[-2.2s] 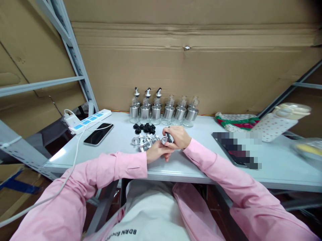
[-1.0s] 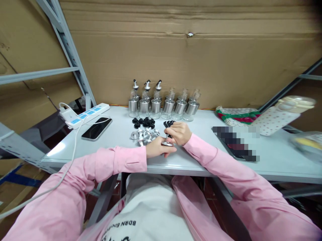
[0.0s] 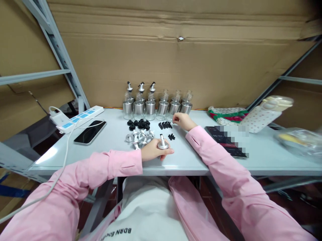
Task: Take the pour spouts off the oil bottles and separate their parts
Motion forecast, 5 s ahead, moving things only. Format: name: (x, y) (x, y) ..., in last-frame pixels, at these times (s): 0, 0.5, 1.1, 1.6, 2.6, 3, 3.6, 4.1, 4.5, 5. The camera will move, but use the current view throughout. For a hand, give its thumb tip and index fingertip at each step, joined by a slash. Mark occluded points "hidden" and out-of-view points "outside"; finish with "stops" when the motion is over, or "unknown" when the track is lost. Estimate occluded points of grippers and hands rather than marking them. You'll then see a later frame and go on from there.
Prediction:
small black spout tip: (162, 135) (162, 135) (162, 135) (162, 135) (164, 134) (164, 133) (160, 134) (162, 133) (168, 127) (169, 131)
right hand: (174, 121)/(174, 122) (178, 123)/(171, 122) (174, 123)/(168, 124) (168, 124)/(163, 127) (164, 123)/(160, 125) (164, 132)/(159, 135) (159, 131)/(163, 135) (159, 127)/(169, 133) (168, 128)/(168, 129) (167, 132)/(170, 134)

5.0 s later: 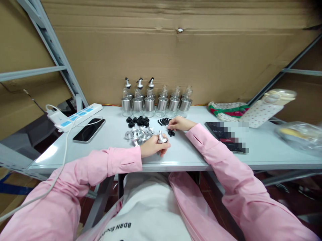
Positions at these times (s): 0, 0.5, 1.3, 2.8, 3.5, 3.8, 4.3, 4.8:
right hand: (166, 129)/(170, 130) (168, 129)/(169, 130) (168, 129)/(168, 131) (173, 137)/(166, 131) (170, 139)/(166, 135) (169, 139)/(167, 137) (167, 135)/(166, 132) (164, 140)/(157, 138)

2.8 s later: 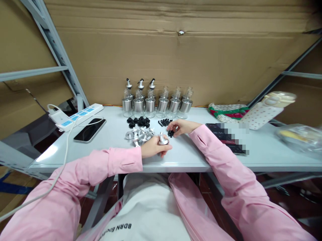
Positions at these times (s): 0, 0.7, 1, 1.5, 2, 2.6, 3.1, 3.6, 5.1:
silver pour spout: (163, 140) (163, 139) (163, 139) (163, 140) (162, 141) (166, 137) (161, 122) (158, 122) (158, 104)
black spout stopper: hidden hidden hidden hidden hidden (164, 140) (157, 122) (155, 122) (135, 116)
left hand: (175, 148)/(167, 146) (174, 147)/(166, 147) (175, 147)/(166, 146) (174, 148)/(166, 146) (172, 150)/(166, 149) (172, 145)/(169, 149) (156, 116)/(155, 128) (159, 116)/(156, 125) (134, 118)/(136, 115)
right hand: (173, 138)/(167, 132) (170, 140)/(167, 136) (169, 140)/(167, 137) (168, 136)/(166, 133) (164, 140)/(158, 138) (170, 136)/(166, 134) (165, 124)/(162, 123) (163, 123)/(160, 122) (160, 104)/(160, 105)

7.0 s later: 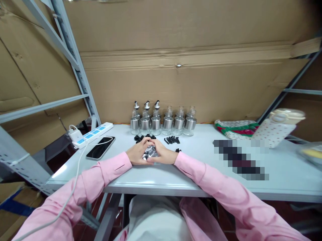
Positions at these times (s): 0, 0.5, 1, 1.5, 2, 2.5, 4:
glass oil bottle with steel sleeve: (156, 115) (156, 115) (156, 115) (156, 115) (157, 116) (158, 105) (171, 165)
silver pour spout: (157, 106) (157, 106) (157, 106) (157, 106) (157, 106) (160, 92) (177, 144)
black spout lever: (158, 102) (158, 102) (158, 102) (158, 102) hidden hidden (179, 136)
left hand: (153, 165)/(155, 146) (152, 161)/(154, 148) (154, 159)/(155, 140) (149, 143)/(144, 149) (147, 149)/(142, 154) (165, 188)/(157, 185) (181, 185)/(183, 163)
right hand: (147, 161)/(147, 144) (146, 157)/(147, 148) (155, 145)/(151, 143) (167, 126)/(166, 128) (155, 99)/(158, 100) (159, 87)/(160, 90) (174, 149)/(170, 142)

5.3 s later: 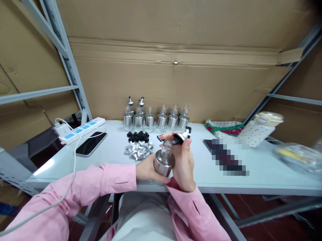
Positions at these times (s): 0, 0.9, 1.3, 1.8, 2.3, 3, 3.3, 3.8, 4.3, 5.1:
glass oil bottle with steel sleeve: (164, 163) (167, 131) (152, 118) (150, 116) stops
silver pour spout: (182, 137) (188, 96) (161, 94) (152, 103) (155, 116) (157, 148) (158, 154) (158, 153) (159, 152) (158, 158)
black spout lever: (188, 131) (197, 87) (162, 89) (152, 99) (156, 113) (154, 142) (160, 146) (162, 147) (161, 143) (162, 150)
left hand: (171, 183)/(172, 163) (168, 169)/(169, 151) (168, 166)/(170, 157) (168, 166)/(169, 158) (169, 163)/(168, 156) (160, 145)/(161, 160) (163, 152)/(156, 160) (165, 157)/(155, 164) (165, 156)/(164, 164) (167, 168)/(163, 165)
right hand: (189, 139)/(173, 136) (181, 100)/(180, 95) (155, 95)/(157, 95) (147, 106)/(151, 105) (152, 119)/(154, 114) (159, 150)/(160, 150) (161, 153)/(155, 141) (161, 157)/(159, 143) (160, 156)/(159, 145) (156, 162)/(163, 151)

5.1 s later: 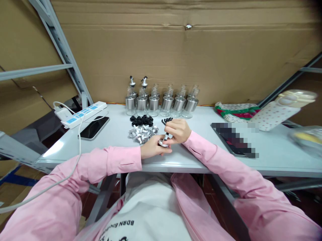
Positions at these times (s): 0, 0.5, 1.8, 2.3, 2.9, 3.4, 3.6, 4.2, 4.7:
black spout lever: (167, 134) (167, 133) (178, 121) (177, 123) (176, 122) hidden hidden hidden hidden
right hand: (161, 145)/(168, 135) (164, 139)/(167, 133) (183, 124)/(178, 122) (183, 121)/(176, 120) (178, 120)/(172, 122) (174, 121)/(167, 123) (173, 122)/(167, 123) (171, 122)/(165, 124) (172, 124)/(164, 125)

